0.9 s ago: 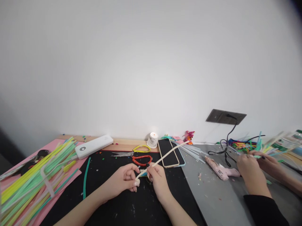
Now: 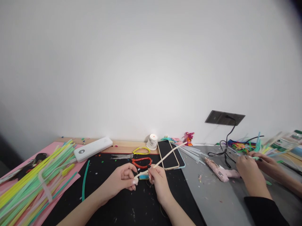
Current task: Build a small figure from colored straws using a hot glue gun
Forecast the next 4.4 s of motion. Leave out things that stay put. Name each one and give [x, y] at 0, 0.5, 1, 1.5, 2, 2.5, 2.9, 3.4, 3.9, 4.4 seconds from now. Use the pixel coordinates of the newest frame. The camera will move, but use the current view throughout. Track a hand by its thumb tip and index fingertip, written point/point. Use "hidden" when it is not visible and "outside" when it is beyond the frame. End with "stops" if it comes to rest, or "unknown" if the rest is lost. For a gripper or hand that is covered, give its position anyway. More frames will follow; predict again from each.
left hand: [140, 181]/[137, 175] [139, 176]/[136, 172] [139, 177]/[135, 180] [138, 174]/[136, 172] [139, 174]/[136, 171] [137, 171]/[134, 168] [138, 174]/[134, 176] [139, 175]/[134, 177] [138, 176]/[135, 174] [138, 175]/[134, 177]

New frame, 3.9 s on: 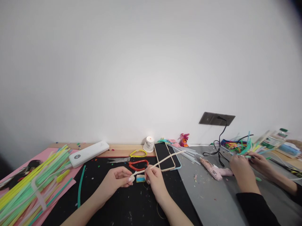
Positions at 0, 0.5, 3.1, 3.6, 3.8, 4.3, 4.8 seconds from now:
cream pipe cleaner with coiled end: [157, 164] [157, 164] [153, 164] [156, 165] [149, 158] [145, 154] [145, 154]
left hand: [135, 178]/[131, 177] [135, 177]/[131, 180] [135, 182]/[132, 183] [133, 174]/[130, 174] [129, 169]/[127, 169] stops

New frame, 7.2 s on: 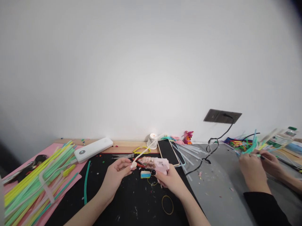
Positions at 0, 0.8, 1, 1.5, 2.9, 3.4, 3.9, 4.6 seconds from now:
pink hot glue gun: [157, 165] [156, 167] [156, 167] [156, 167] [157, 167] [157, 167] [156, 169] [153, 173]
right hand: [153, 172]/[152, 171] [151, 176]/[149, 172] [152, 176]/[150, 172] [151, 176]/[150, 173] [151, 176]/[150, 171] [152, 178]/[150, 174] [152, 178]/[150, 176] [152, 185]/[145, 178]

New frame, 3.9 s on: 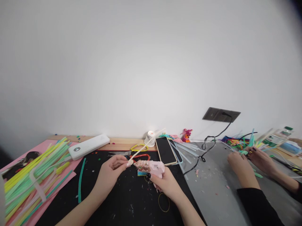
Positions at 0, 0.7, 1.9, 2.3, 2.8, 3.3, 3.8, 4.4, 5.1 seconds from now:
cream pipe cleaner with coiled end: [145, 146] [142, 145] [137, 138] [132, 132] [134, 133] [140, 141] [143, 147] [141, 156] [141, 156]
pink hot glue gun: [153, 168] [150, 172] [170, 162] [164, 204] [190, 168] [204, 170] [199, 173] [203, 176] [203, 176]
left hand: [131, 163]/[126, 161] [131, 161]/[126, 161] [125, 156]/[121, 155] [119, 153]/[114, 151] [121, 153]/[116, 151] [126, 157]/[123, 157] [130, 161]/[126, 161] [131, 162]/[126, 161] [128, 160]/[124, 159]
right hand: [149, 177]/[147, 174] [149, 184]/[142, 176] [165, 168]/[163, 170] [174, 223]/[175, 220] [186, 175]/[183, 176] [211, 180]/[206, 171] [202, 163]/[200, 157] [147, 155]/[141, 153] [146, 158]/[140, 155]

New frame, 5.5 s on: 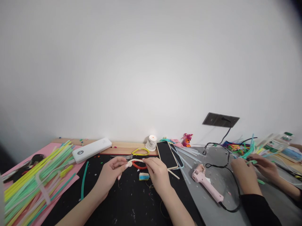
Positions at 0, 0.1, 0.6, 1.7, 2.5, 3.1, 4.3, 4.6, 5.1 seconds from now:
cream pipe cleaner with coiled end: [143, 161] [143, 161] [140, 166] [131, 170] [130, 170] [130, 171] stops
right hand: [148, 162]/[141, 160] [147, 163]/[141, 161] [143, 166]/[136, 166] [134, 175]/[129, 175] stops

